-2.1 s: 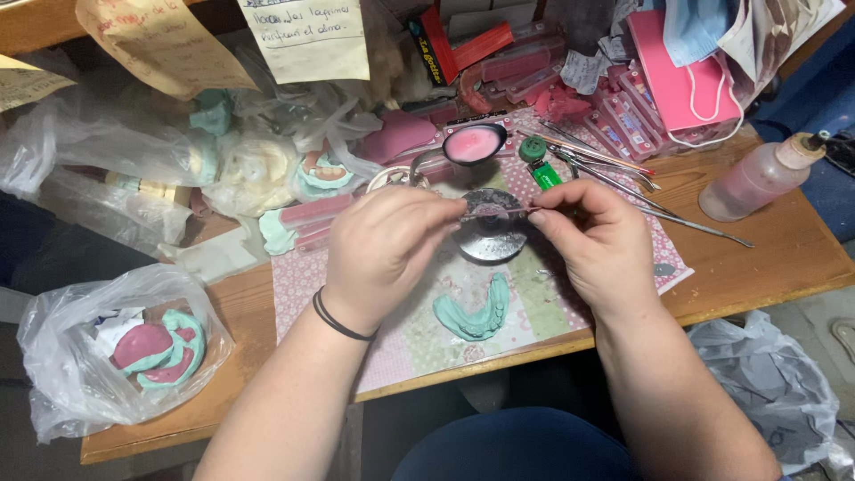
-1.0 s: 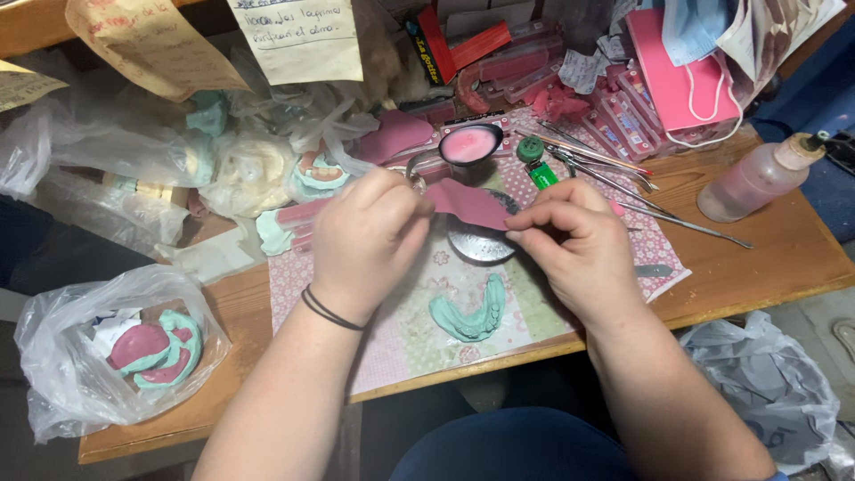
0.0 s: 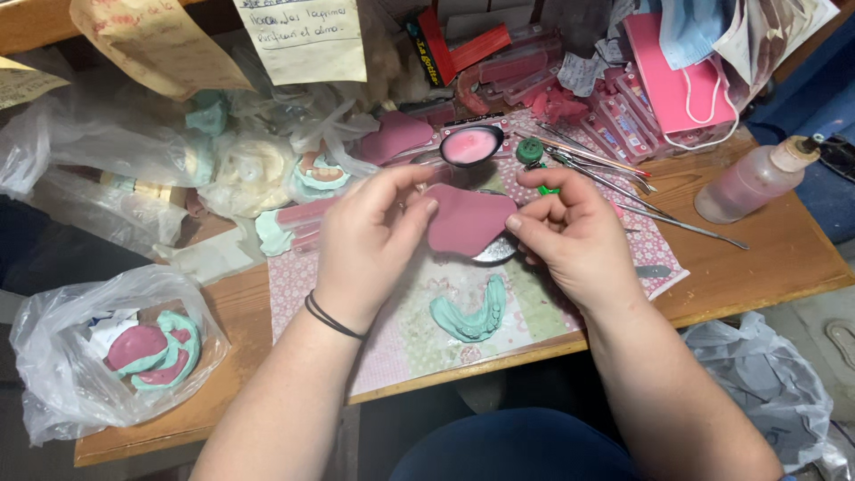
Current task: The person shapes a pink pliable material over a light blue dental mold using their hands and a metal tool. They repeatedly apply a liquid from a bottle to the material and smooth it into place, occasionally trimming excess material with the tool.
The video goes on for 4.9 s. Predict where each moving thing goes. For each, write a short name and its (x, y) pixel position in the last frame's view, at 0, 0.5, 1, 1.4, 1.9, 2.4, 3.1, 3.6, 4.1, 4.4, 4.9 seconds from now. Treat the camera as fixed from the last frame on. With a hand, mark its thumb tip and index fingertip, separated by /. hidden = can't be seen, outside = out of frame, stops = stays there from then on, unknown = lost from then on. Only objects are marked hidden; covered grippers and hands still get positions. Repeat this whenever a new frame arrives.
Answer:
pink wax sheet: (468, 219) (497, 212) (515, 206) (476, 207) (476, 218) (471, 238) (507, 212) (522, 213) (474, 313) stops
left hand: (430, 199)/(429, 171) (445, 219)/(454, 212) (468, 231)/(468, 229) (423, 210)/(425, 209) (424, 210)/(422, 203) (429, 216)/(429, 198) (450, 222)/(457, 216) (469, 224)/(464, 226) (422, 303)/(416, 292) (431, 300)/(422, 293) (434, 305)/(427, 298)
right hand: (507, 222)/(523, 184) (548, 207)/(560, 195) (552, 203)/(565, 200) (522, 228)/(525, 221) (516, 220)/(524, 206) (509, 225)/(530, 203) (549, 208)/(561, 199) (563, 210)/(576, 214) (515, 286)/(522, 268) (509, 280)/(510, 266) (502, 290)/(499, 278)

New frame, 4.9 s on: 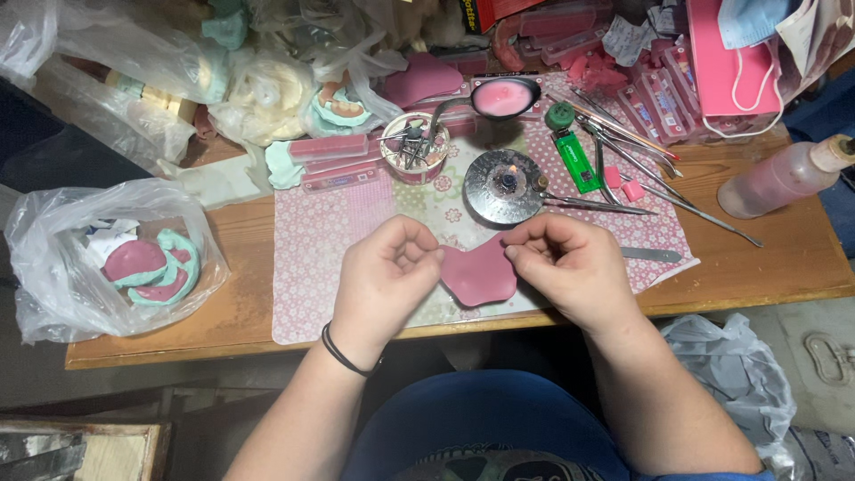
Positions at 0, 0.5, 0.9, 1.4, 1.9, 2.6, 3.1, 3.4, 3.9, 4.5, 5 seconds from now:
pink wax sheet: (478, 273) (476, 273) (476, 276) (479, 275) (484, 278) (491, 279) (477, 272) (479, 268) (470, 263) stops
light blue dental mold: hidden hidden hidden hidden hidden hidden (496, 291) (498, 289) (492, 288) (484, 294) (464, 301)
metal scalpel: (645, 254) (645, 254) (645, 254) (645, 254) (645, 254) (645, 254) (645, 254) (645, 254) (599, 257) (619, 228) (571, 314)
left hand: (439, 257)/(433, 249) (419, 242)/(423, 232) (424, 281)/(459, 260) (431, 281)/(460, 267) (485, 308)/(474, 277) (491, 302)/(482, 273) (465, 289)/(468, 277) (452, 276)/(464, 269) (486, 313)/(452, 225) (462, 299)/(463, 204) (414, 283)/(454, 209)
right hand: (510, 252)/(508, 240) (537, 244)/(523, 233) (533, 248)/(502, 246) (529, 249)/(499, 258) (520, 292)/(488, 266) (504, 290)/(491, 263) (521, 272)/(505, 271) (553, 266)/(543, 252) (649, 272)/(623, 254) (619, 263)/(585, 229) (535, 309)/(538, 300)

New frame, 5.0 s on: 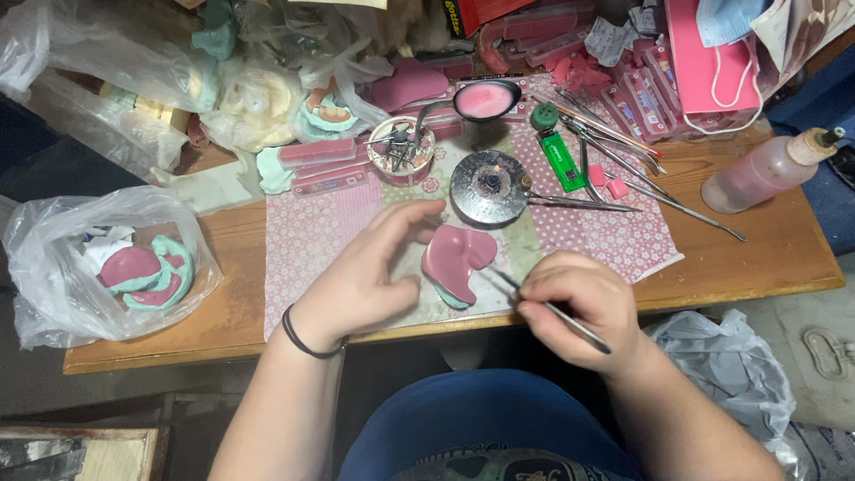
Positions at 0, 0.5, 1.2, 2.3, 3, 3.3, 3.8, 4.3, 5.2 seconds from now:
metal scalpel: (548, 307) (517, 297) (518, 299) (540, 311) (521, 297) (523, 296) (528, 304) (535, 306) (584, 238)
left hand: (403, 283)/(441, 209) (451, 251)/(444, 216) (453, 252)/(444, 218) (453, 251)/(441, 217) (449, 249)/(441, 219) (450, 250)/(442, 218) (451, 249)/(441, 219) (452, 250)/(442, 219) (439, 251)/(435, 228)
right hand: (522, 306)/(525, 297) (497, 300)/(505, 302) (504, 304)/(512, 306) (524, 315)/(535, 320) (501, 296)/(510, 298) (503, 299)/(509, 301) (508, 306)/(515, 309) (517, 309)/(526, 312) (596, 275)/(589, 253)

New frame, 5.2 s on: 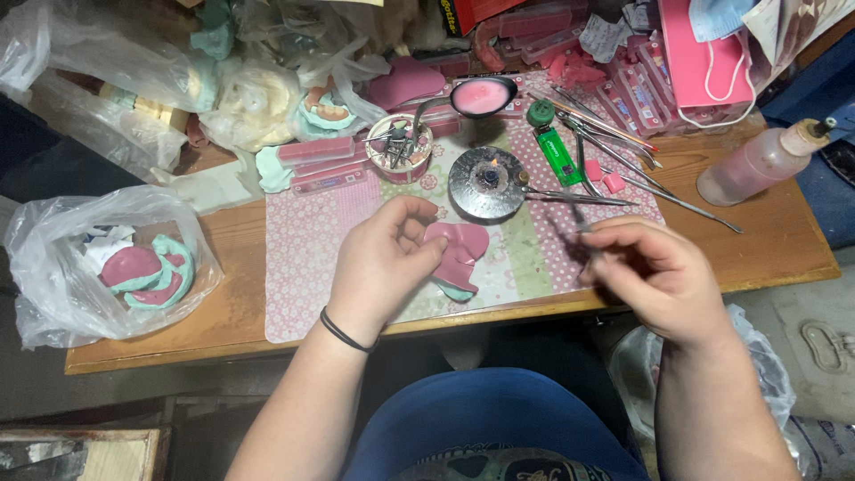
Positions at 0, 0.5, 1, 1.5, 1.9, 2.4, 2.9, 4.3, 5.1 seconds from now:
left hand: (440, 245)/(435, 223) (432, 255)/(435, 226) (445, 286)/(448, 270) (447, 289)/(448, 269) (466, 250)/(461, 223) (469, 256)/(461, 239) (452, 249)/(444, 220) (450, 246)/(446, 225) (460, 296)/(445, 281)
right hand: (596, 267)/(588, 245) (540, 273)/(524, 263) (489, 280)/(474, 273) (467, 311)/(467, 277) (468, 301)/(465, 281) stops

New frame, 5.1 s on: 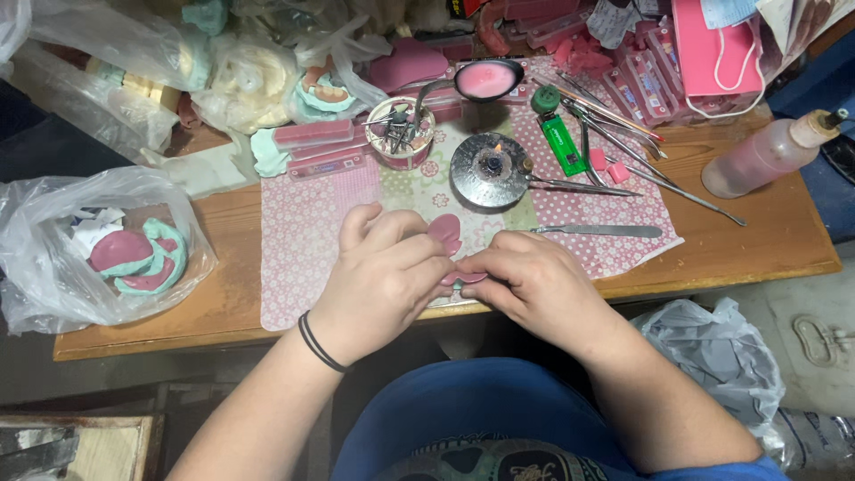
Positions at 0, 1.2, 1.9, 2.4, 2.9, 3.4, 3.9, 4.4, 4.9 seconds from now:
pink wax sheet: (450, 250) (446, 279) (440, 267) (446, 268) (453, 268) (455, 254) (457, 293) (449, 199) (433, 180)
light blue dental mold: (457, 285) hidden (414, 253) hidden hidden hidden (424, 328) (401, 168) (382, 160)
plastic squeeze bottle with pink label: (767, 156) (767, 156) (767, 156) (767, 156) (767, 156) (767, 156) (767, 156) (767, 156) (749, 177)
left hand: (461, 285)/(446, 270) (442, 290)/(437, 270) (394, 255)/(413, 218) (431, 270)/(425, 271) (431, 278)/(431, 270) (450, 291)/(442, 266) (471, 274)/(485, 240) (443, 180)/(440, 152) (419, 157)/(407, 137)
right hand: (464, 286)/(459, 271) (459, 296)/(455, 272) (451, 290)/(455, 280) (462, 280)/(451, 273) (450, 287)/(451, 273) (455, 283)/(454, 270) (478, 319)/(461, 305) (762, 201)/(812, 233) (705, 186)/(793, 169)

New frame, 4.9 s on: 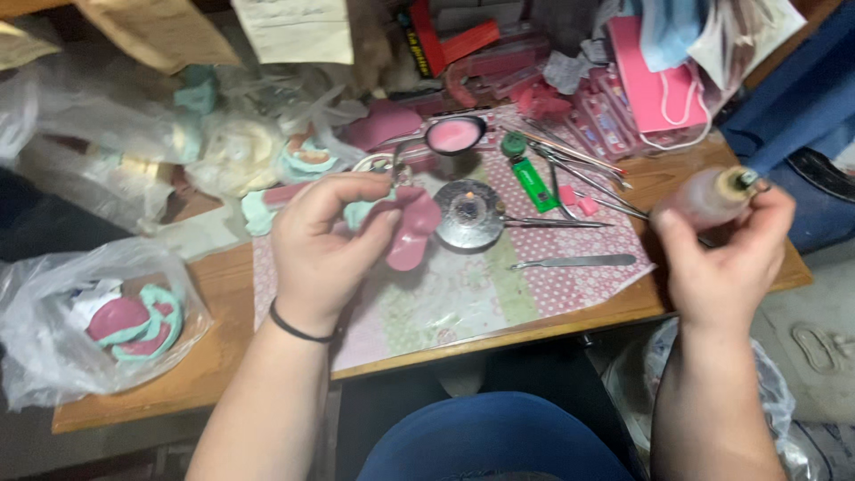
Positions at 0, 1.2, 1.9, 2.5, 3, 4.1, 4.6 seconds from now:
pink wax sheet: (409, 227) (401, 222) (408, 225) (421, 247) (433, 276) (430, 268) (435, 275)
light blue dental mold: (361, 212) (354, 214) (356, 215) (374, 224) (405, 242) (443, 309) (447, 311)
plastic squeeze bottle with pink label: (704, 200) (461, 284) (530, 238) (711, 182) stops
left hand: (394, 207)/(382, 191) (388, 204)/(375, 192) (399, 210)/(384, 192) (410, 227)/(402, 203) (437, 263)/(433, 224) (441, 329)/(412, 306) (452, 313)/(420, 300)
right hand: (667, 211)/(742, 190) (456, 307)/(474, 252) (511, 262)/(553, 207) (707, 192)/(793, 155) (454, 305)/(444, 276) (446, 311)/(446, 287) (447, 319)/(446, 289)

